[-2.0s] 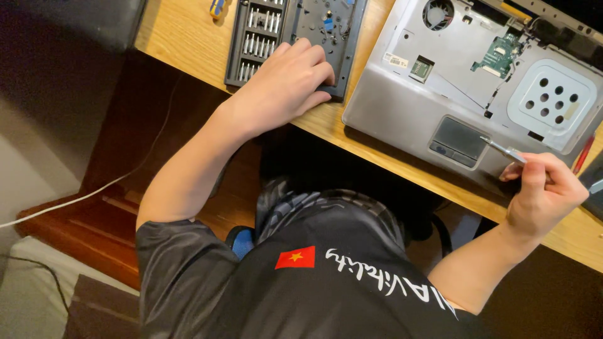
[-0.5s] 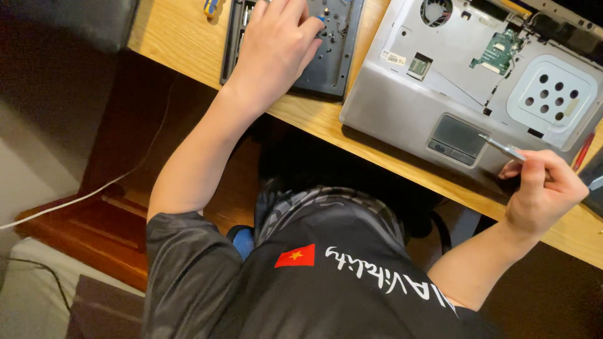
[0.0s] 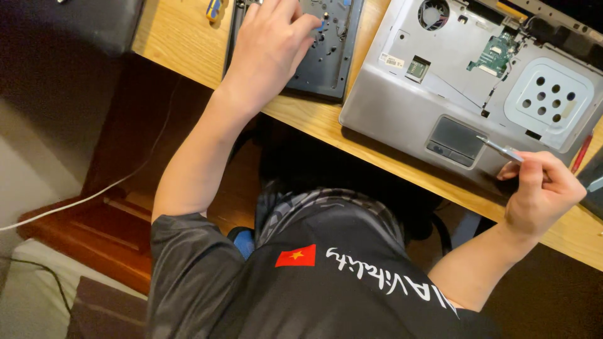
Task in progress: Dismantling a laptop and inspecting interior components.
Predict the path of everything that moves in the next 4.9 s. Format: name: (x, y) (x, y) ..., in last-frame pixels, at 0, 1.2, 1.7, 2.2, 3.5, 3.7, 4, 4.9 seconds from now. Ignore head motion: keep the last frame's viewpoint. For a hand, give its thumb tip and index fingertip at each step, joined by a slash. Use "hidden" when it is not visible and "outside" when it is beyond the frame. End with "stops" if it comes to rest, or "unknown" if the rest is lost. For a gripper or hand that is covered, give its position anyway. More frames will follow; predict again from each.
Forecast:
silver precision screwdriver: (524, 161) (522, 157) (521, 157) (522, 160) (501, 145) (501, 150) (501, 155) (474, 191)
left hand: (306, 41)/(311, 30) (288, 36)/(282, 33) (282, 66)/(288, 67) (306, 80)/(305, 67) (319, 11)/(319, 14) (333, 16)/(327, 16) (403, 97)/(411, 88) (432, 167)/(432, 163)
right hand: (528, 158)/(516, 162) (534, 160)/(521, 164) (533, 168)/(519, 167) (535, 169)/(523, 169) (517, 147)/(506, 145) (518, 150)/(507, 148) (515, 157)/(507, 156) (481, 198)/(491, 193)

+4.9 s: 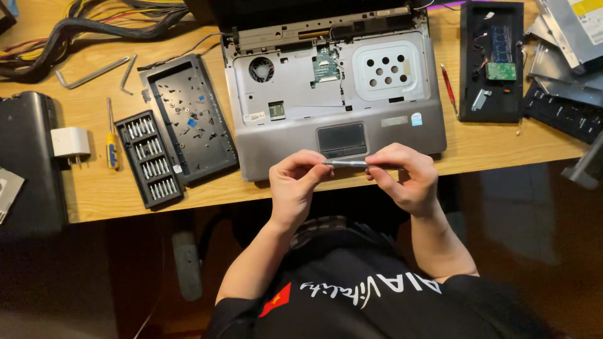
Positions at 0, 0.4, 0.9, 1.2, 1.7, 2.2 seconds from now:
silver precision screwdriver: (364, 165) (357, 162) (361, 161) (368, 160) (420, 120) (485, 53)
left hand: (326, 167)/(324, 165) (319, 163)/(320, 160) (323, 163)/(324, 159) (335, 162)/(336, 152) (373, 173)/(383, 152) outside/(292, 334)
right hand: (371, 166)/(372, 159) (367, 165)/(368, 157) (371, 163)/(371, 155) (378, 161)/(378, 154) (430, 122)/(433, 119) (491, 56)/(494, 46)

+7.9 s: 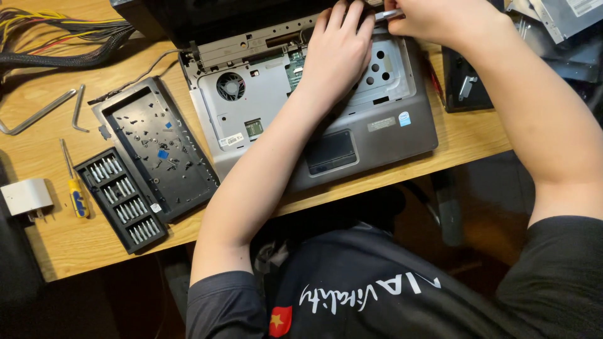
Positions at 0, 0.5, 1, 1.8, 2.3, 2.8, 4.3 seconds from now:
silver precision screwdriver: hidden hidden (399, 11) (390, 14) (387, 29) (358, 101) (352, 132)
left hand: (365, 40)/(369, 11) (366, 42)/(366, 7) (367, 42)/(367, 7) (366, 41)/(366, 7) (373, 46)/(369, 21) (311, 131)/(309, 126) (120, 178)/(112, 179)

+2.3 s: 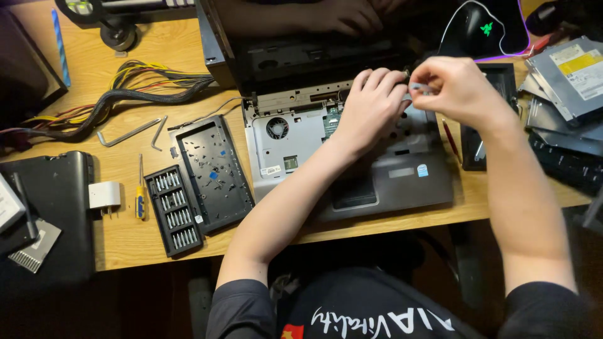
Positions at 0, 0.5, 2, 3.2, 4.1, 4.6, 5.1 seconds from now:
silver precision screwdriver: (417, 91) (387, 148) (379, 174) (325, 222) (338, 216) (339, 211) (369, 201)
black plastic tray of screws: (213, 172) (213, 172) (213, 172) (213, 172) (213, 172) (212, 191) (202, 189)
left hand: (404, 104)/(402, 84) (343, 168)/(342, 163) (176, 189)/(171, 189) (286, 253)/(278, 241) (229, 247)/(212, 236) (229, 243)/(217, 233) (223, 238)/(213, 230)
right hand: (413, 99)/(415, 85) (375, 159)/(373, 152) (370, 179)/(366, 184) (353, 214)/(345, 212) (347, 211)/(344, 210) (349, 206)/(345, 207) (379, 194)/(375, 196)

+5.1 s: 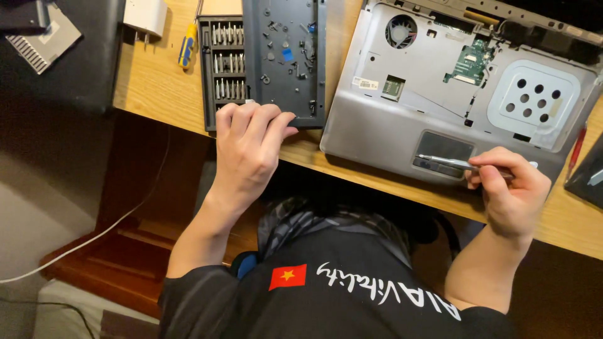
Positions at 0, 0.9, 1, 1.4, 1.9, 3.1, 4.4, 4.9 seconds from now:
silver precision screwdriver: (464, 166) (536, 165) (535, 164) (557, 180) (505, 198) (516, 187) (517, 197) (513, 188)
black plastic tray of screws: (285, 49) (517, 119) (512, 118) (515, 118) (510, 121) stops
left hand: (292, 128)/(288, 114) (446, 194)/(455, 178) (446, 196)/(456, 180) (432, 172)/(449, 154) (457, 185)/(467, 171) (434, 197)/(443, 176) (434, 194)/(444, 175) (437, 183)/(446, 169)
right hand: (482, 165)/(476, 164) (559, 170)/(551, 166) (553, 171)/(547, 165) (585, 186)/(566, 181) (518, 204)/(506, 194) (518, 190)/(524, 183) (526, 193)/(523, 188) (523, 183)/(511, 182)

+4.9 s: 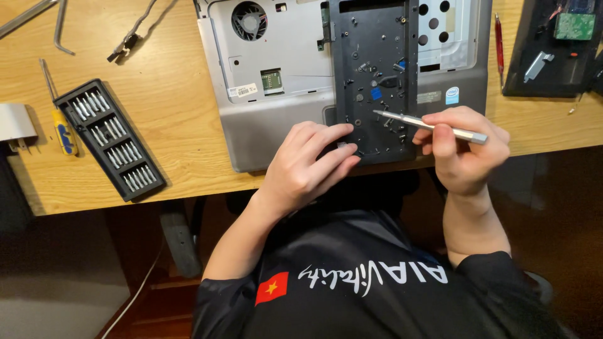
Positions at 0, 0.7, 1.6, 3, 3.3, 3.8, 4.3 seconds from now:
silver precision screwdriver: (431, 125) (423, 150) (434, 142) (433, 142) (451, 140) stops
left hand: (353, 159)/(349, 144) (333, 134)/(326, 135) (335, 138)/(335, 117) (331, 135)/(337, 122) (331, 135)/(336, 122) (370, 152)/(370, 130) (377, 146)/(376, 134)
right hand: (435, 118)/(428, 119) (427, 139)/(421, 138) (440, 126)/(435, 137) (439, 126)/(436, 136) (465, 125)/(456, 127) (471, 125)/(455, 128) (472, 127)/(455, 128)

